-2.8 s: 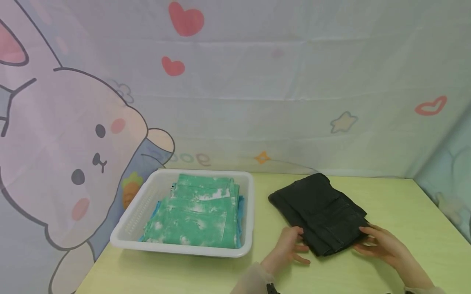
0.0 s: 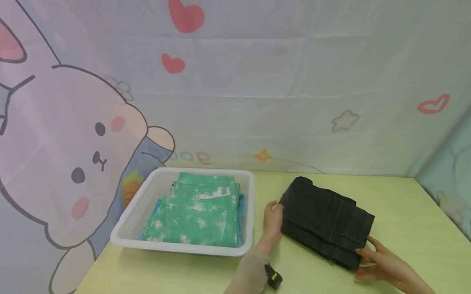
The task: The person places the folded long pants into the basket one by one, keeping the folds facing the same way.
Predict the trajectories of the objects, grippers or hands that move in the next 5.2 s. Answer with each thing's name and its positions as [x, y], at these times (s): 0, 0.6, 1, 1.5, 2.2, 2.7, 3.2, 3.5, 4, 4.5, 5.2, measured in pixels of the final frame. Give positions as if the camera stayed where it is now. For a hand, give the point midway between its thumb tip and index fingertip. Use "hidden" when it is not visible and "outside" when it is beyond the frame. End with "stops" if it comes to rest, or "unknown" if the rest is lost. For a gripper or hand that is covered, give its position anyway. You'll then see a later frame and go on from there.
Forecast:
folded black jeans: [322, 220] [323, 220] [325, 221] [327, 223] [324, 226] [324, 227] stops
left hand: [276, 199] [281, 207] [285, 213] [297, 237] [311, 269] [314, 256] [303, 219] [293, 206] [280, 200] [276, 202] [282, 218]
right hand: [354, 236] [355, 234] [358, 231] [365, 223] [360, 210] [365, 214] [371, 218] [374, 222] [368, 234] [357, 238] [358, 230]

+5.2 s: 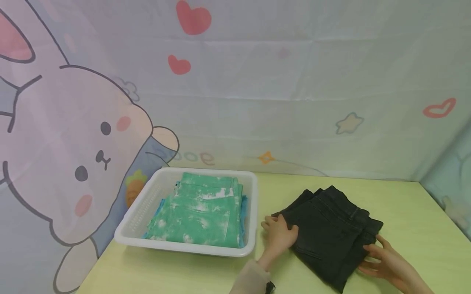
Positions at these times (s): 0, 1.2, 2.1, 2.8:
left hand: [285, 219] [292, 249] [290, 205] [280, 207]
right hand: [363, 234] [354, 216] [360, 216] [361, 219]

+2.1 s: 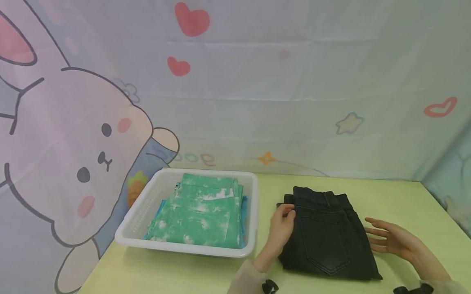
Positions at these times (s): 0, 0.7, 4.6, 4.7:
left hand: [290, 206] [280, 207] [289, 224] [289, 224]

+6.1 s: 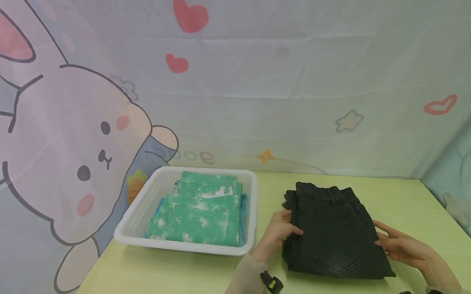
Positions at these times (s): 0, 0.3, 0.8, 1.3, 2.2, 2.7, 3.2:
folded black jeans: [334, 231] [334, 228] [334, 226] [331, 222] [323, 218] [313, 217] hidden
left hand: [291, 217] [292, 215] [291, 212] [290, 208] [282, 204] [273, 203] unknown

